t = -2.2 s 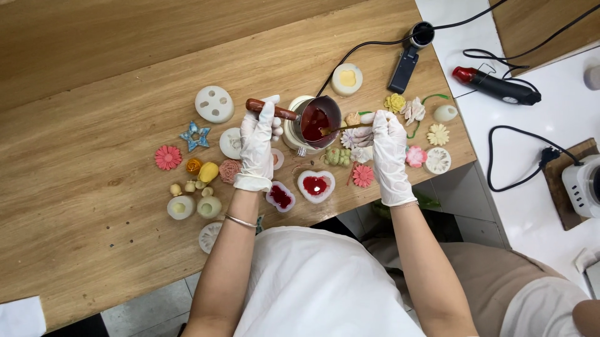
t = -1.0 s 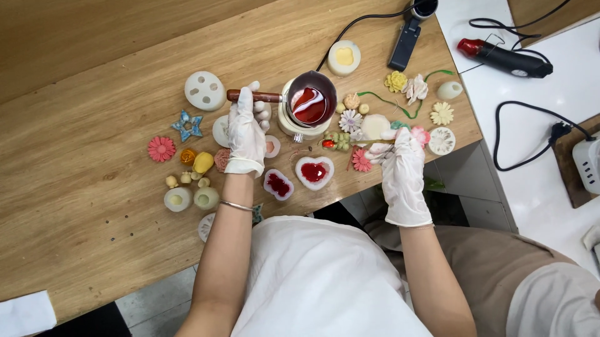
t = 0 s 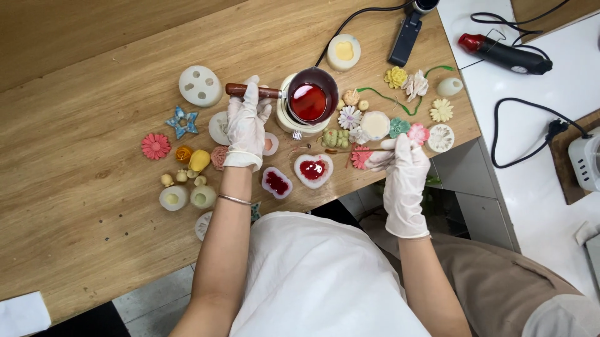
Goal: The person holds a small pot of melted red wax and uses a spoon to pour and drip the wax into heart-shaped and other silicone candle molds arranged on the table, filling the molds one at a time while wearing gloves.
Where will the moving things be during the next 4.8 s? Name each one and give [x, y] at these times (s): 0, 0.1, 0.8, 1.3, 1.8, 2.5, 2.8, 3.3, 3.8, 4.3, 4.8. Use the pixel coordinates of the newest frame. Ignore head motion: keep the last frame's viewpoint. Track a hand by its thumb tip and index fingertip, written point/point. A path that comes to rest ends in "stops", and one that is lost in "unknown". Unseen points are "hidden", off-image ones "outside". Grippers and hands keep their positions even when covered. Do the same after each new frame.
small metal pot with wooden handle: [310, 96] [311, 97] [318, 102] [315, 100] [310, 95] [312, 96] [310, 97] [325, 95] [325, 95] [310, 95] [307, 100]
long thin gold spoon: [360, 151] [364, 134] [350, 106] [350, 113] [357, 148] [343, 163] [340, 165] [353, 163] [363, 166] [361, 101] [343, 95]
left hand: [251, 86]/[253, 80] [253, 88]/[255, 80] [280, 85]/[276, 72] [269, 84]/[265, 72] [252, 86]/[253, 82] [252, 88]/[252, 90] [256, 90]/[253, 93] [271, 109]/[268, 99] [271, 103]/[271, 99] [251, 87]/[252, 86] [256, 87]/[243, 77]
right hand: [403, 138]/[386, 147] [418, 124]/[398, 132] [379, 88]/[367, 98] [396, 96]/[378, 105] [400, 131]/[383, 138] [372, 144]/[362, 153] [377, 147]/[366, 155] [389, 151]/[375, 159] [404, 155]/[386, 162] [410, 93]/[387, 96] [370, 76]/[358, 85]

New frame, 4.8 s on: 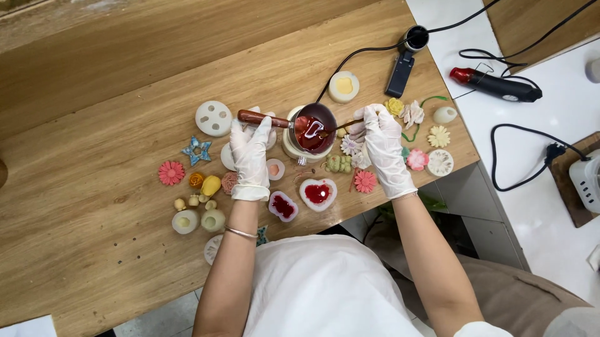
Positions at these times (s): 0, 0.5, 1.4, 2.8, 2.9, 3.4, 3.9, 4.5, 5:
long thin gold spoon: [345, 124] [344, 135] [353, 171] [360, 122] [356, 124] [355, 132] [354, 138] [363, 146] [351, 184]
left hand: [267, 119]/[256, 111] [288, 122]/[272, 106] [255, 123]/[251, 121] [280, 115]/[274, 106] [287, 113]/[279, 104] [302, 116]/[294, 103] [290, 116]/[281, 107] [261, 124]/[257, 118] [264, 124]/[263, 124]
right hand: [369, 108]/[358, 116] [376, 113]/[362, 124] [388, 151]/[374, 159] [395, 105]/[379, 113] [389, 104]/[375, 113] [389, 115]/[373, 124] [395, 120]/[377, 129] [411, 131]/[390, 137] [382, 167]/[368, 175]

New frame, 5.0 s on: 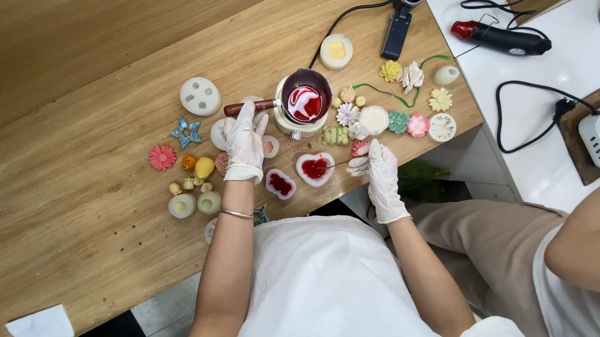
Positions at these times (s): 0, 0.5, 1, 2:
long thin gold spoon: [345, 162] [344, 162] [345, 163] [339, 100]
left hand: [248, 104]/[247, 104] [249, 110]/[245, 108] [279, 149]/[278, 141] [260, 102]/[250, 92]
right hand: [376, 141]/[362, 151] [380, 139]/[368, 151] [392, 143]/[375, 153] [376, 86]/[363, 93]

